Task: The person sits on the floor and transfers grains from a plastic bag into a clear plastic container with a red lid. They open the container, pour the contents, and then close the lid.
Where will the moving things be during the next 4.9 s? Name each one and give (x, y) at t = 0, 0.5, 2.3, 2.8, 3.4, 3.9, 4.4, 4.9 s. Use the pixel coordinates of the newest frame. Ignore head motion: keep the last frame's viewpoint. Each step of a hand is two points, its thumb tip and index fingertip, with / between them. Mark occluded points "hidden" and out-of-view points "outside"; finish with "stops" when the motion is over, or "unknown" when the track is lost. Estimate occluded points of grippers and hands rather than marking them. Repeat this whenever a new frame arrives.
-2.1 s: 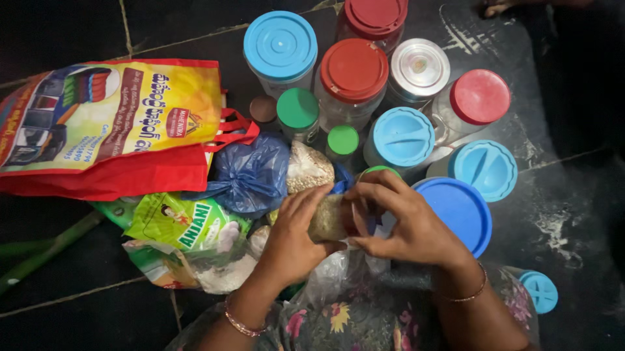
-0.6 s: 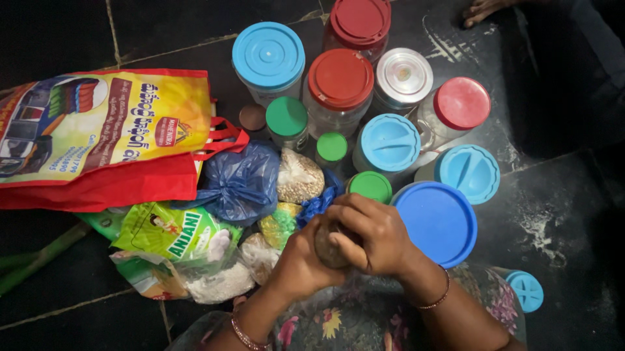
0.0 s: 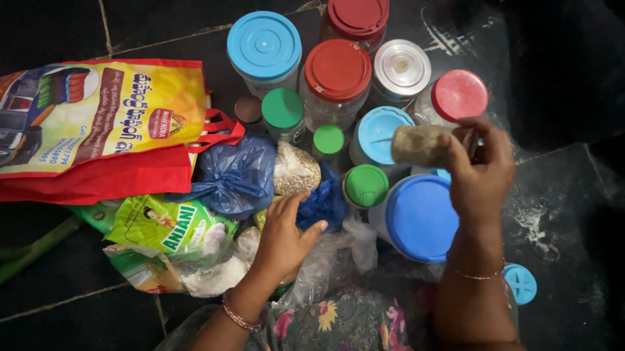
small spice jar with brown lid: (432, 145) (443, 134) (346, 12) stops
left hand: (324, 225)/(306, 192) (316, 230)/(300, 197) (312, 233)/(297, 206) (311, 230)/(297, 206) (291, 209)/(293, 192) (280, 210)/(284, 190) stops
right hand: (443, 138)/(461, 124) (464, 137)/(486, 109) (379, 24)/outside (338, 172)/(343, 158) (301, 196)/(303, 185) (309, 195)/(303, 170) (299, 182)/(293, 160) (300, 176)/(301, 170)

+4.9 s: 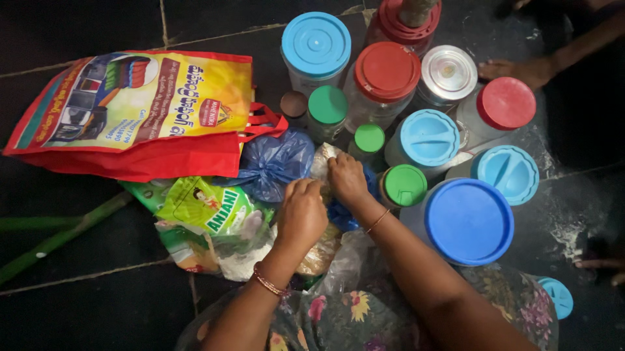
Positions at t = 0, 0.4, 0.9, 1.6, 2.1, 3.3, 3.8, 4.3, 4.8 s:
clear plastic bag of pale grains: (324, 164) (328, 169) (363, 194) (361, 196) (356, 198) (355, 196) (326, 186) (297, 174) (295, 186)
clear plastic container: (378, 100) (378, 100) (378, 100) (378, 100) (378, 100) (378, 100) (378, 100) (368, 93) (367, 84)
orange-red round lid: (387, 70) (387, 70) (387, 70) (387, 70) (387, 70) (387, 70) (387, 70) (375, 65) (375, 56)
left hand: (320, 197)/(319, 182) (327, 199)/(319, 182) (363, 210)/(353, 181) (350, 204)/(350, 193) (331, 190)/(334, 187) (359, 199)/(360, 188) (316, 179)/(318, 184) (289, 168)/(283, 166) (283, 172)/(287, 172)
right hand: (331, 171)/(332, 166) (337, 178)/(341, 173) (375, 200)/(379, 196) (373, 213)/(377, 211) (383, 192)/(380, 194) (360, 206)/(357, 199) (363, 92)/(394, 42) (361, 97)/(378, 38) (363, 101)/(380, 28)

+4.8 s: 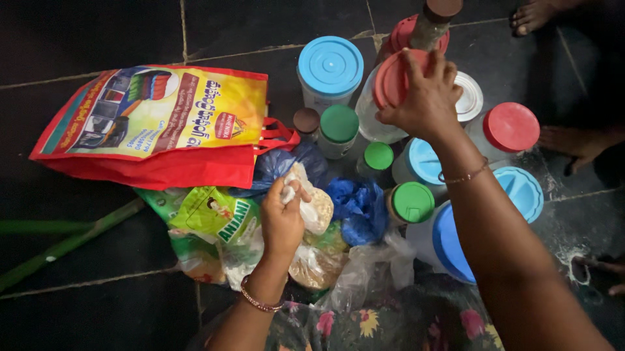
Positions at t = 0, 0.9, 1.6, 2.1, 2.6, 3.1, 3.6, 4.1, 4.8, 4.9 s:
clear plastic bag of pale grains: (311, 202) (338, 229) (321, 215) (314, 206) (317, 205) (325, 206) stops
clear plastic container: (391, 105) (378, 184) (367, 187) (366, 182) (365, 180) (373, 180) stops
orange-red round lid: (403, 80) (424, 189) (397, 202) (389, 195) (386, 194) (391, 193) (390, 193) (396, 192) (390, 195) (391, 194)
left hand: (298, 185)/(302, 186) (361, 216)/(348, 191) (355, 225)/(350, 172) (353, 224)/(353, 171) (357, 221)/(350, 165) (363, 222)/(350, 164) (361, 221)/(348, 166) (349, 221)/(349, 168) (357, 224)/(352, 168) (356, 222)/(354, 166)
right hand: (382, 120)/(407, 49) (389, 217)/(444, 158) (359, 235)/(394, 170) (356, 231)/(384, 165) (367, 229)/(365, 177) (403, 201)/(414, 181) (409, 185)/(404, 176) (363, 222)/(416, 161) (377, 237)/(357, 189) (366, 237)/(364, 181)

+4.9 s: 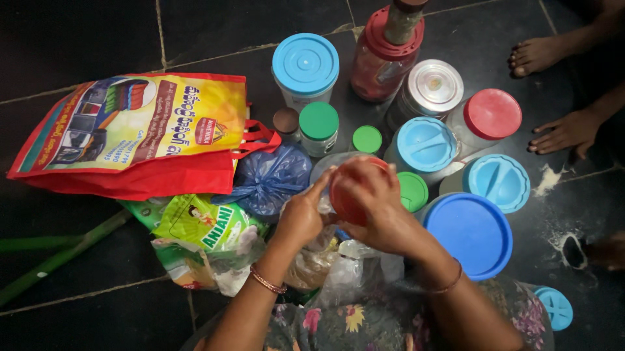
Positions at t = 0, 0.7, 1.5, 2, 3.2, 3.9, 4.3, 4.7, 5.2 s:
clear plastic bag of pale grains: (307, 209) (305, 207) (303, 206) (305, 205) (318, 225) (314, 221) (303, 215) (298, 232) (321, 248)
clear plastic container: (342, 177) (342, 178) (344, 177) (345, 178) (354, 185) (355, 176) stops
orange-red round lid: (362, 190) (364, 191) (368, 194) (369, 192) (436, 157) stops
left hand: (340, 219)/(331, 164) (341, 219)/(335, 165) (341, 225)/(335, 171) (345, 219)/(338, 165) (342, 220)/(329, 163) (331, 207)/(301, 161) (300, 187)/(295, 175) (308, 217)/(312, 204) (334, 251)/(332, 224)
right hand: (349, 233)/(340, 178) (341, 223)/(348, 176) (360, 224)/(348, 218) (339, 204)/(364, 185) (448, 160)/(447, 155) (365, 210)/(359, 191) (357, 206)/(353, 187) (316, 274)/(317, 206) (327, 244)/(322, 219)

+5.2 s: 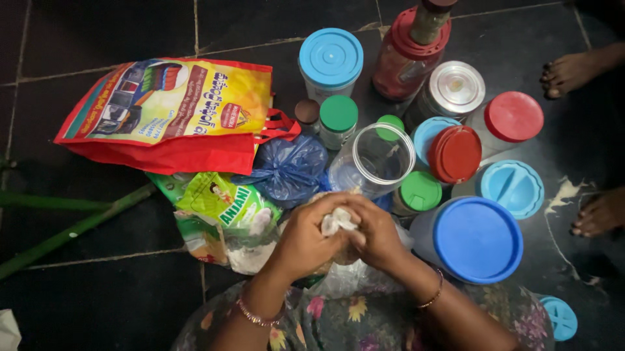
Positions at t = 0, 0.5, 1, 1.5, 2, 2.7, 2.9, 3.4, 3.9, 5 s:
clear plastic bag of pale grains: (339, 232) (328, 188) (324, 172) (333, 166) (338, 169) stops
left hand: (353, 234)/(352, 209) (281, 235)/(339, 190) (293, 202)/(331, 164) (309, 188)/(325, 161) (315, 188)/(317, 163) (323, 187)/(316, 163) (324, 186)/(317, 163) (325, 187)/(318, 162) (324, 185)/(323, 166) (317, 181)/(316, 162)
right hand: (344, 230)/(341, 205) (355, 201)/(353, 189) (351, 170)/(348, 163) (363, 158)/(361, 147) (368, 163)/(367, 153) (372, 166)/(369, 157) (371, 165)/(372, 161) (372, 163)/(372, 161) (367, 158)/(365, 146) (369, 156)/(372, 156)

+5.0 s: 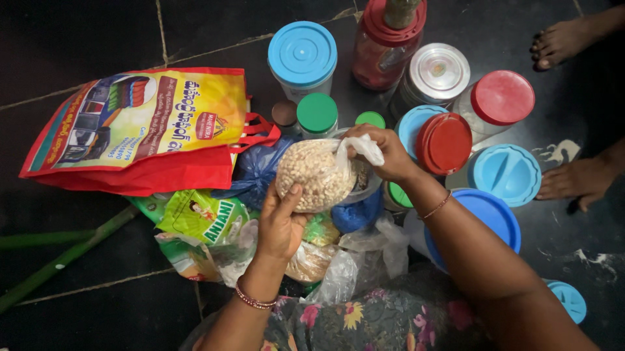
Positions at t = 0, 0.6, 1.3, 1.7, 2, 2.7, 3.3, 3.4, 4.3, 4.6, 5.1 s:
left hand: (296, 188)/(294, 169) (298, 188)/(293, 166) (315, 196)/(303, 172) (307, 192)/(296, 172) (302, 189)/(290, 168) (299, 191)/(284, 168) (296, 192)/(284, 174) (296, 192)/(284, 172) (297, 196)/(292, 182) stops
right hand: (349, 155)/(352, 155) (351, 154)/(353, 155) (349, 157)/(353, 156) (349, 156)/(349, 153) (346, 155)/(348, 151) (345, 158)/(345, 150) (345, 156)/(346, 149) (345, 154)/(345, 147) (344, 149)/(344, 145) (345, 146)/(343, 141) (344, 147)/(342, 140)

